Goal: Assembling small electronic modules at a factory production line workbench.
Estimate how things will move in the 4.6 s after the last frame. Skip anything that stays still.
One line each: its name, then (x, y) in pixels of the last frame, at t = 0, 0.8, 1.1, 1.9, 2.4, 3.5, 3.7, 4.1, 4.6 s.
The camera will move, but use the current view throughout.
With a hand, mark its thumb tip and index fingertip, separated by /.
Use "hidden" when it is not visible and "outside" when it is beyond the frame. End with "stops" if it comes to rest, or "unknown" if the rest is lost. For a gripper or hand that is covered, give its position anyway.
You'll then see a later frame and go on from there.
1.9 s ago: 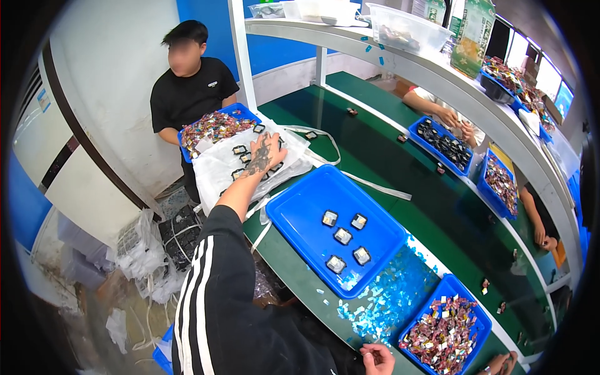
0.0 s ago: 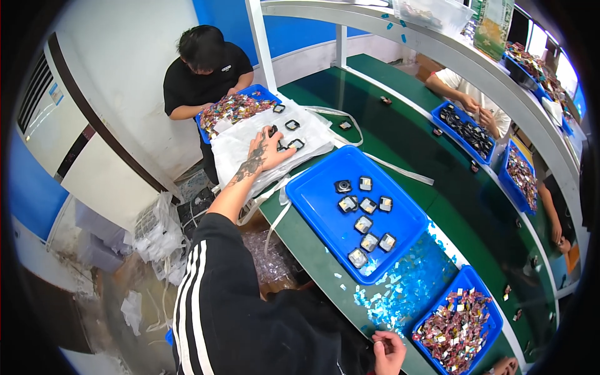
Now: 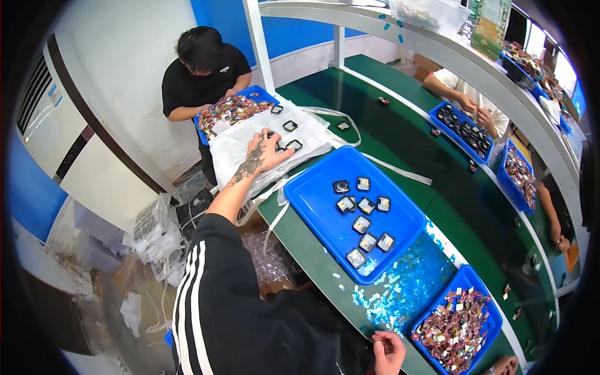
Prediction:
small black square module: (271, 132) (270, 134) (274, 137) (353, 193) hidden hidden hidden hidden hidden
small black square module: (294, 145) (294, 145) (294, 145) (351, 198) hidden hidden hidden hidden hidden
small black square module: (343, 126) (343, 126) (343, 126) (343, 126) (359, 134) hidden hidden hidden hidden
small black square module: (277, 110) (277, 110) (277, 110) (277, 110) (277, 110) (281, 103) (285, 107) (295, 110) hidden
left hand: (292, 153)/(279, 138) (289, 153)/(282, 143) (286, 139)/(281, 137) (358, 200)/(350, 181) (366, 149)/(356, 133) (284, 109)/(279, 103) (287, 115)/(280, 109) (301, 120)/(300, 115) (274, 162)/(268, 147)

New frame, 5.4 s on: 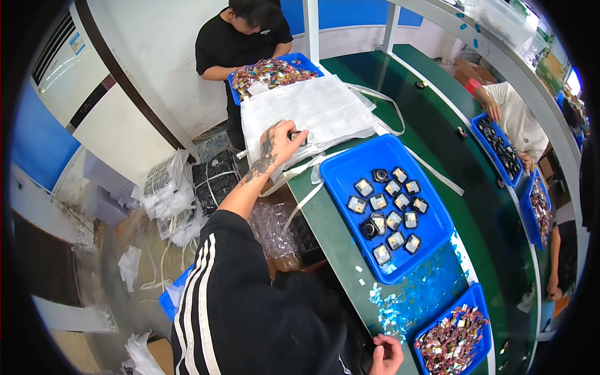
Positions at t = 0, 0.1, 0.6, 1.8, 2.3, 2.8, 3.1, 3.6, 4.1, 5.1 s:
white foam wrapping sheet: (306, 114) (306, 114) (306, 114) (274, 53) (268, 59) (270, 62) (271, 63) (280, 83) (285, 88) (214, 142)
clear plastic blister tray: hidden hidden hidden (311, 119) (311, 119) (311, 119) (309, 119) (306, 114) (311, 117) (204, 171)
small black square module: (296, 136) (293, 132) (389, 183) hidden hidden hidden hidden hidden hidden hidden
left hand: (305, 133)/(292, 136) (299, 126)/(287, 134) (391, 185)/(378, 184) (276, 71)/(266, 60) (275, 103)/(261, 99) (263, 99)/(251, 93) (255, 101)/(248, 101) (244, 79)/(246, 82) (261, 87)/(256, 84) (203, 187)/(208, 182)
right hand: (378, 345)/(380, 337) (379, 345)/(381, 337) (378, 345)/(380, 337) (371, 341)/(375, 332) (373, 341)/(376, 332) (371, 338)/(375, 329) (369, 339)/(373, 330) (369, 336)/(372, 326) (368, 335)/(371, 326) (363, 331)/(366, 322)

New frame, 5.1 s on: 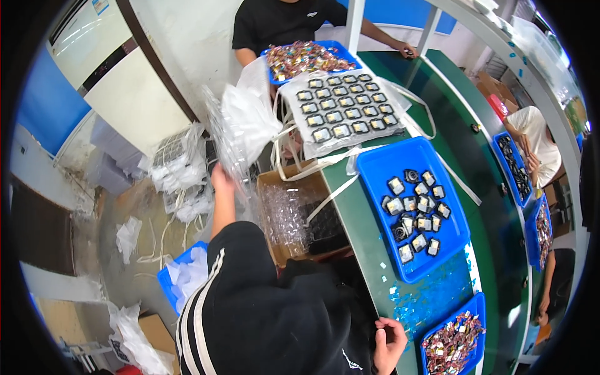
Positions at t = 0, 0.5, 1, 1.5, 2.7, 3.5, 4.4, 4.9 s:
white foam wrapping sheet: (251, 117) (266, 202) (205, 232) (189, 278) (181, 251) (203, 263) stops
clear plastic blister tray: (230, 145) (309, 223) (292, 217) stops
left hand: (226, 162)/(231, 157) (257, 212)/(262, 214) (184, 256)/(181, 248) (179, 307)/(177, 303) (232, 260)/(233, 259) (264, 244)/(263, 242) (303, 208)/(308, 197) (420, 188)/(427, 169)
right hand: (381, 327)/(383, 319) (371, 326)/(376, 318) (360, 327)/(363, 318) (349, 322)/(349, 313) (329, 318)/(341, 313) (308, 313)/(318, 307) (339, 319)/(346, 308) (383, 328)/(388, 317)

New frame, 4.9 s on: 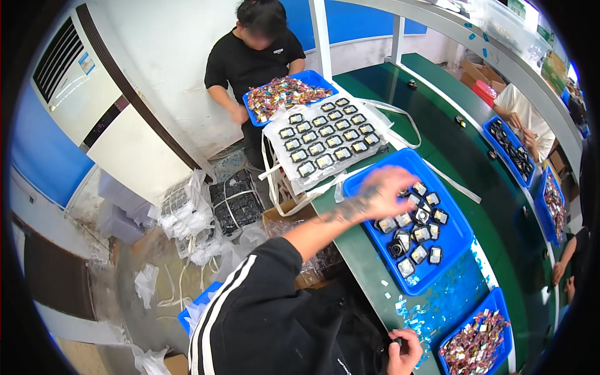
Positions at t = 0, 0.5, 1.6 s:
left hand: (405, 198)/(409, 178) (317, 129)/(306, 119) (313, 131)/(298, 124)
right hand: (392, 343)/(395, 332) (402, 335)/(405, 326) (409, 330)/(411, 322)

